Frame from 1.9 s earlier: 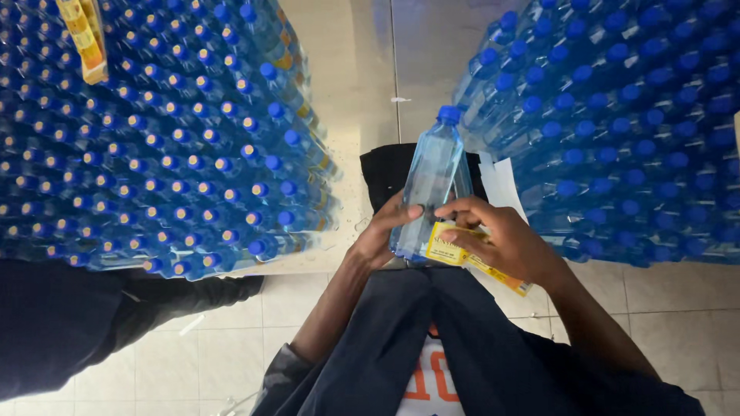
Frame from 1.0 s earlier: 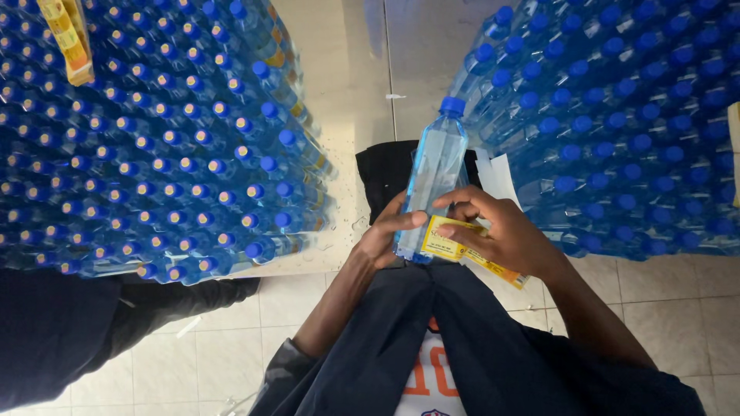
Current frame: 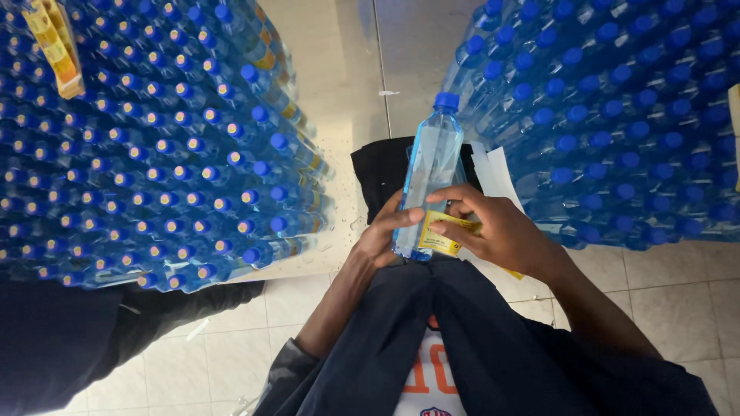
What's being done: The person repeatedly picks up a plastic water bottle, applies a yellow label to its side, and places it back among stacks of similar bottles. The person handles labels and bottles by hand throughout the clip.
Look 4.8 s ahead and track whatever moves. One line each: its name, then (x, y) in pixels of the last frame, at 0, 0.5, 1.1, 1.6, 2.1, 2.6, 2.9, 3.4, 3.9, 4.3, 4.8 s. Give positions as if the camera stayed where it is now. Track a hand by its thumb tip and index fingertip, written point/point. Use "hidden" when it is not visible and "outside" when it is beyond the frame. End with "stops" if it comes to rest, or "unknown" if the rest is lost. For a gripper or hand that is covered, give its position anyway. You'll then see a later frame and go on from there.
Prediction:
clear water bottle with blue cap: (429, 178) (433, 178) (438, 177) (429, 165) (429, 171) (414, 165) (393, 163) (393, 163) (392, 173) (399, 195) (382, 170)
yellow label: (460, 242) (454, 237) (455, 221) (458, 214) (457, 227) (421, 205) (419, 200) (440, 179) (443, 181) (443, 225) hidden
white backing paper strip: hidden hidden hidden hidden hidden (471, 206) (577, 179) (508, 172) (506, 181) stops
left hand: (431, 206)/(435, 180) (428, 210)/(438, 191) (446, 209)/(443, 168) (428, 193)/(423, 153) (428, 219)/(425, 172) (417, 195)/(426, 176) (400, 190)/(413, 167) (427, 193)/(420, 164) (417, 183)/(412, 156) (424, 237)/(439, 174) (406, 181)/(371, 156)
right hand: (437, 232)/(429, 197) (434, 232)/(428, 188) (435, 229)/(439, 157) (451, 209)/(453, 175) (464, 210)/(451, 201) (484, 212)/(473, 191) (592, 186)/(593, 169) (516, 199)/(526, 180) (419, 228)/(430, 201) (416, 239)/(431, 175) (377, 184)/(381, 176)

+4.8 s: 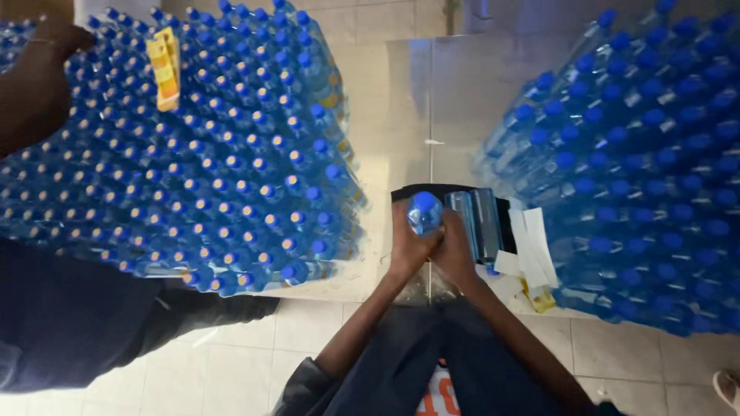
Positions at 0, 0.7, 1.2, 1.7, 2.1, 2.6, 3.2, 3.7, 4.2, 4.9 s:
clear water bottle with blue cap: (424, 216) (337, 105) hidden hidden hidden hidden hidden hidden hidden hidden
yellow label: hidden hidden hidden outside outside (573, 243) (530, 235) (539, 254) (556, 266) (525, 236)
left hand: (445, 230)/(415, 201) (374, 288)/(368, 268) (433, 272)/(440, 257) (507, 299)/(516, 288) (525, 285)/(531, 285) (546, 214)/(543, 199) (507, 230)/(516, 219) (520, 234)/(525, 233) (553, 253)/(561, 242) (520, 228)/(523, 206)
right hand: (418, 228)/(422, 222) (342, 116)/(331, 109) (514, 188)/(514, 172) outside outside (586, 246)/(604, 225) (520, 243)/(537, 214) (536, 242)/(543, 229) (559, 254)/(568, 245) (617, 276)/(616, 263)

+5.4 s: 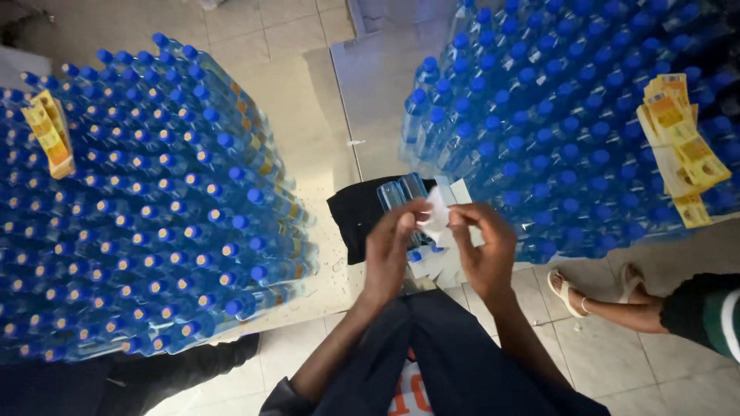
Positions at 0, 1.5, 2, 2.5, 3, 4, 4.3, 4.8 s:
clear water bottle with blue cap: (395, 202) (395, 202) (395, 202) (395, 202) (399, 216) (354, 196) (373, 203) (380, 206)
yellow label: (435, 216) (423, 215) (435, 241) (544, 293) (520, 282) (419, 270) (421, 268) (432, 270)
left hand: (411, 216)/(425, 202) (401, 191)/(415, 196) (430, 211)/(431, 199) (428, 199)/(423, 189) (399, 240)/(417, 227) (354, 202)/(349, 172) (389, 232)/(366, 187) (404, 228)/(389, 194)
right hand: (455, 215)/(450, 210) (433, 235)/(427, 221) (435, 215)/(440, 190) (547, 263)/(542, 262) (520, 257)/(517, 256) (412, 237)/(413, 231) (423, 231)/(424, 239) (434, 235)/(434, 240)

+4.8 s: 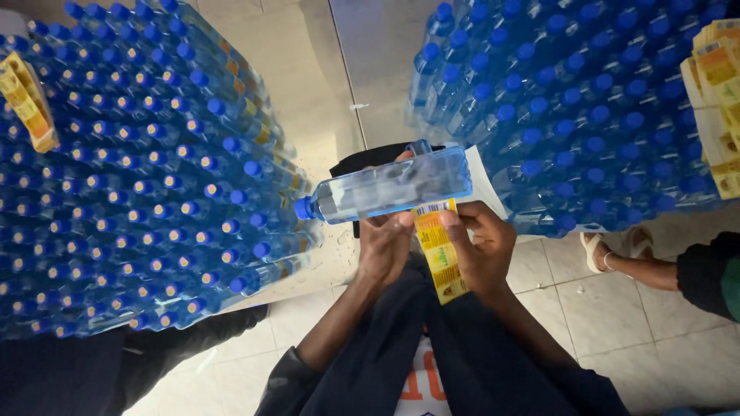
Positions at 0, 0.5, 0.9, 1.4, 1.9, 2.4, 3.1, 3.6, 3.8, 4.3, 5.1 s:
clear water bottle with blue cap: (387, 187) (397, 185) (400, 186) (389, 185) (418, 179) (491, 191) (415, 243) (341, 231) (347, 221) (361, 205) (303, 139)
yellow label: (443, 251) (447, 248) (448, 247) (425, 248) (425, 243) (439, 143) (402, 205) (348, 195) (356, 191) (374, 218) (294, 149)
white backing paper strip: hidden hidden hidden hidden hidden hidden (404, 204) (520, 195) (481, 175) (481, 183) (481, 183)
left hand: (413, 209)/(396, 171) (425, 212)/(409, 177) (427, 206)/(405, 167) (422, 192)/(412, 181) (435, 214)/(414, 153) (386, 198)/(384, 184) (406, 196)/(425, 203) (330, 195)/(338, 183) (343, 189)/(341, 176) (360, 214)/(358, 160) (302, 182)/(318, 175)
right hand: (446, 214)/(445, 219) (448, 208)/(445, 217) (439, 213)/(448, 214) (446, 197)/(453, 202) (449, 219)/(446, 165) (437, 196)/(433, 181) (437, 208)/(459, 162) (531, 204)/(535, 195) (485, 197)/(506, 173) (366, 233)/(387, 180) (292, 140)/(310, 127)

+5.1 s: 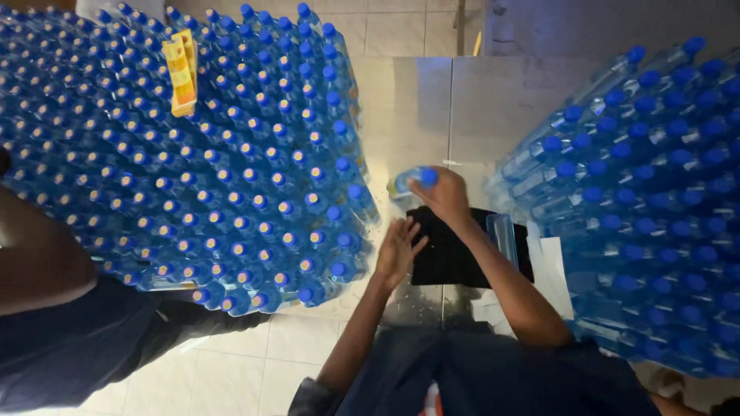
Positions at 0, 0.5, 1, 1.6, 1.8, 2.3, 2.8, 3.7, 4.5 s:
clear water bottle with blue cap: (414, 185) (369, 169) hidden hidden hidden hidden hidden hidden hidden
yellow label: hidden hidden hidden outside outside (573, 279) (543, 290) (554, 297) (548, 297)
left hand: (392, 220)/(406, 218) (407, 256)/(414, 248) (462, 266)/(468, 262) (508, 278)/(516, 279) (527, 281)/(530, 278) (549, 256)/(545, 241) (521, 259)/(524, 252) (545, 298)/(534, 264) (537, 284)/(535, 270)
right hand: (404, 183)/(421, 176) (395, 174)/(404, 171) (675, 273)/(677, 265) outside outside (595, 291)/(606, 277) (548, 289)/(571, 271) (529, 303)/(552, 276) (543, 302)/(556, 276)

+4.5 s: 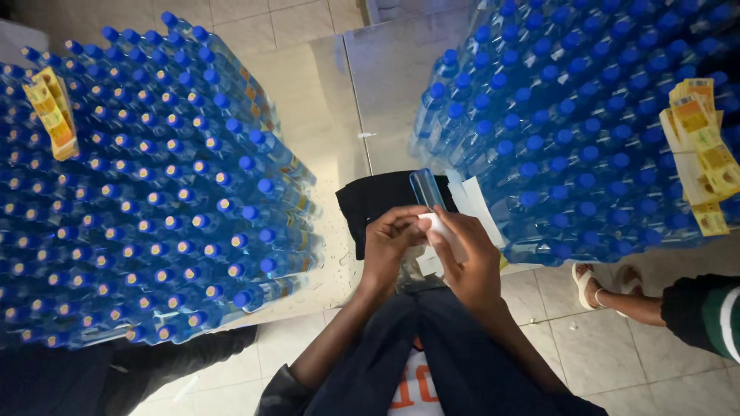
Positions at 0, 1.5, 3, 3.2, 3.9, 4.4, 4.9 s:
clear water bottle with blue cap: (428, 194) (428, 194) (428, 194) (428, 194) (434, 206) (383, 202) (380, 202)
yellow label: (438, 230) (404, 202) (445, 227) (450, 245) (528, 279) (483, 254) (441, 270)
left hand: (428, 222)/(426, 209) (390, 195)/(394, 187) (420, 197)/(428, 204) (447, 212)/(451, 216) (435, 211)/(445, 202) (381, 211)/(367, 200) (381, 227)/(388, 209)
right hand: (430, 235)/(436, 209) (481, 224)/(484, 204) (440, 226)/(443, 195) (444, 240)/(438, 231) (538, 266)/(533, 255) (487, 243)/(482, 238) (421, 259)/(409, 221)

